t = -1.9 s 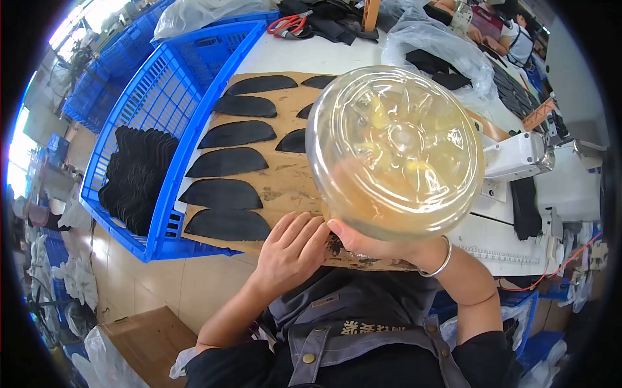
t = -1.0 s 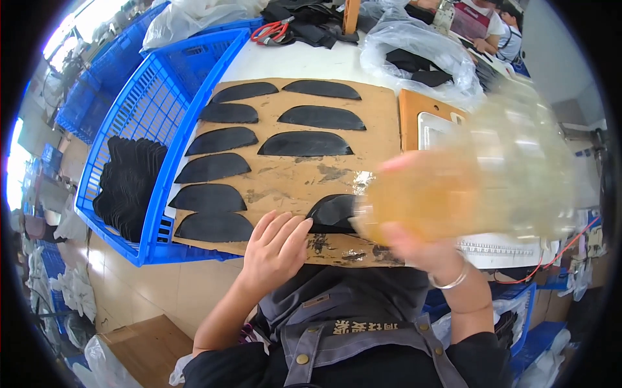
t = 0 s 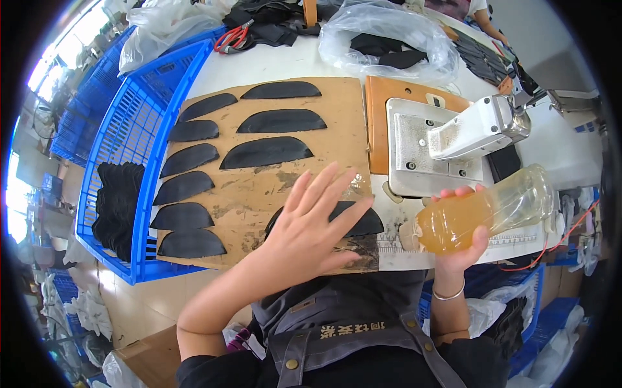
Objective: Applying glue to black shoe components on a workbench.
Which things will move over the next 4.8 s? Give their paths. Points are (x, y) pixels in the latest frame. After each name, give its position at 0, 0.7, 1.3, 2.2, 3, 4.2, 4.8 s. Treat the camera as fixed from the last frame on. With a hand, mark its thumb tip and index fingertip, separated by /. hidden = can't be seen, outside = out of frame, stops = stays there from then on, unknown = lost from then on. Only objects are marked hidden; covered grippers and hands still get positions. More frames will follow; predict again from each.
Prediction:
clear plastic bottle of amber glue: (481, 213) (472, 215) (461, 219) (440, 216) (437, 213) (334, 161) (370, 151)
black curved shoe piece: (330, 217) (332, 220) (326, 217) (213, 179) (256, 187) (261, 185) (261, 185)
left hand: (351, 244)/(360, 204) (364, 241)/(371, 208) (358, 226)/(355, 219) (186, 164)/(186, 166) (274, 195)/(271, 193) (273, 251)/(271, 235) (275, 250)/(274, 232)
right hand: (484, 231)/(476, 182) (475, 234)/(464, 183) (467, 252)/(445, 189) (444, 250)/(412, 198) (442, 244)/(411, 195) (266, 240)/(269, 206) (315, 221)/(304, 175)

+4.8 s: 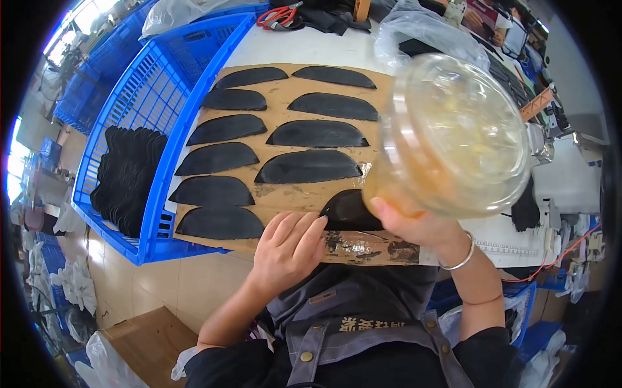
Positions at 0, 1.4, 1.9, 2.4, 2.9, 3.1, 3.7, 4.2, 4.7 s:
clear plastic bottle of amber glue: (443, 150) (524, 227) (486, 220) (488, 224) (475, 218) (475, 217) (472, 218) stops
black curved shoe piece: (352, 209) (352, 209) (352, 209) (364, 212) (298, 131) (352, 62) (410, 50) (400, 99) (409, 102)
left hand: (316, 238)/(322, 219) (346, 228)/(340, 215) (406, 239)/(419, 204) (408, 226)/(411, 204) (332, 81)/(318, 87) (392, 34)/(372, 22) (414, 57)/(404, 51) (427, 109)/(419, 106) (354, 53)/(353, 48)
right hand: (376, 210)/(380, 163) (510, 238)/(520, 199) (503, 224)/(484, 196) (497, 244)/(471, 199) (481, 238)/(452, 199) (479, 242)/(450, 201) (475, 242)/(448, 199) stops

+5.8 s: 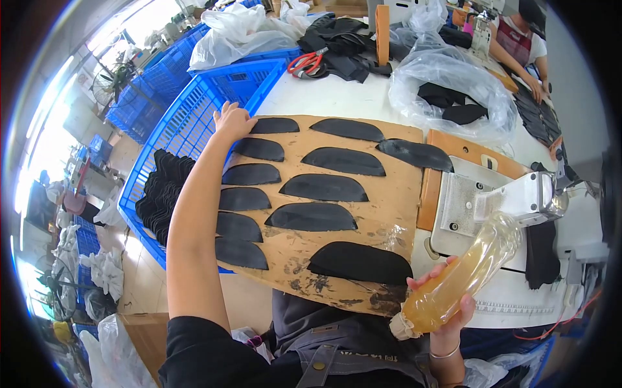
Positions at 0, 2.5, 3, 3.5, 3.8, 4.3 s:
left hand: (254, 123)/(248, 122) (255, 118)/(257, 118) (313, 126)/(305, 119) (311, 124)/(294, 128) (301, 122)/(287, 125) (312, 116)/(312, 113)

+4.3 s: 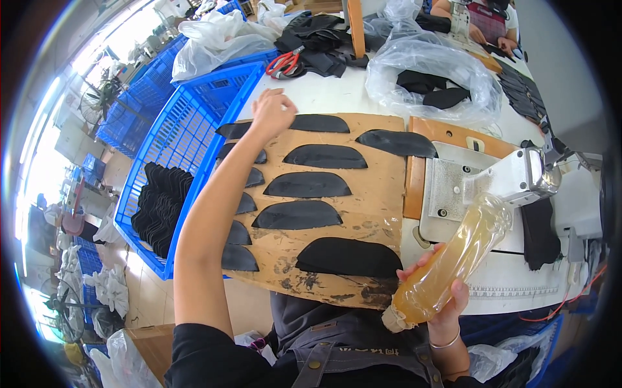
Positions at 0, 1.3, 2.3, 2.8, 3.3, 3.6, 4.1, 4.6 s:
clear plastic bottle of amber glue: (451, 264) (453, 262) (453, 262) (453, 262) (453, 264) (458, 267) (464, 262) (461, 259)
black curved shoe piece: (398, 143) (379, 140) (374, 139) stops
left hand: (297, 114)/(297, 111) (337, 138)/(320, 131) (328, 135)/(328, 134) (329, 138)/(323, 122) (311, 204)/(307, 204) (297, 263)/(291, 261) (289, 155)/(286, 151) (292, 152)/(284, 153)

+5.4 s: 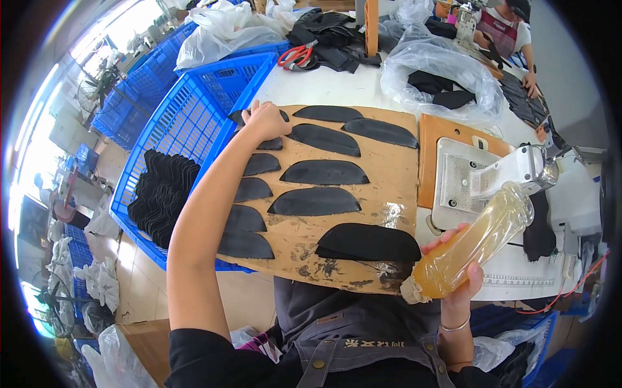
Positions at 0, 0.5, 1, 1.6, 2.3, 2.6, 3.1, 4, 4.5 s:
black curved shoe piece: (325, 173) (325, 173) (325, 173) (325, 173) (324, 172) (324, 172) (314, 171) (312, 170) (305, 168)
left hand: (285, 129)/(276, 128) (278, 131)/(276, 133) (281, 130)/(276, 129) (279, 131)/(278, 127) (283, 171)/(279, 167) (282, 170)/(283, 167) (269, 169)/(276, 156) (266, 166)/(279, 159) (270, 173)/(273, 163)

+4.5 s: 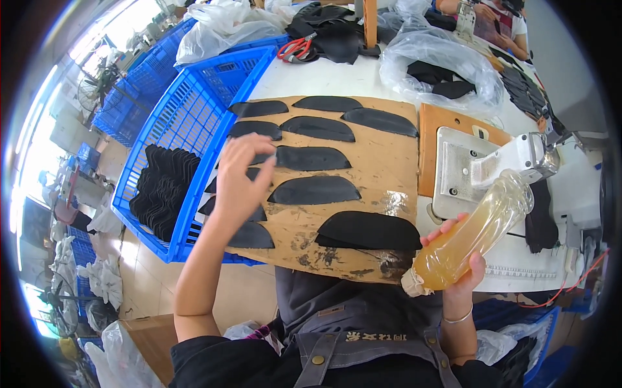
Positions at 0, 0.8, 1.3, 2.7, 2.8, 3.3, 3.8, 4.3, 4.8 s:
clear plastic bottle of amber glue: (471, 235) (366, 192) (378, 180) (527, 245) (521, 250) (492, 244) (492, 244) (491, 245) (473, 243)
left hand: (268, 163)/(271, 153) (320, 254)/(319, 239) (320, 254)/(322, 236) (317, 245)/(310, 237) (338, 250)/(329, 240) (395, 258)/(405, 222) (408, 260)/(417, 229) (400, 241)/(407, 231) (388, 223)/(386, 217)
right hand: (478, 254)/(459, 214) (320, 251)/(322, 192) (330, 244)/(336, 187) (511, 260)/(525, 216) (530, 269)/(526, 220) (502, 256)/(485, 221) (493, 260)/(482, 220) (491, 266)/(477, 220) (474, 269)/(452, 222)

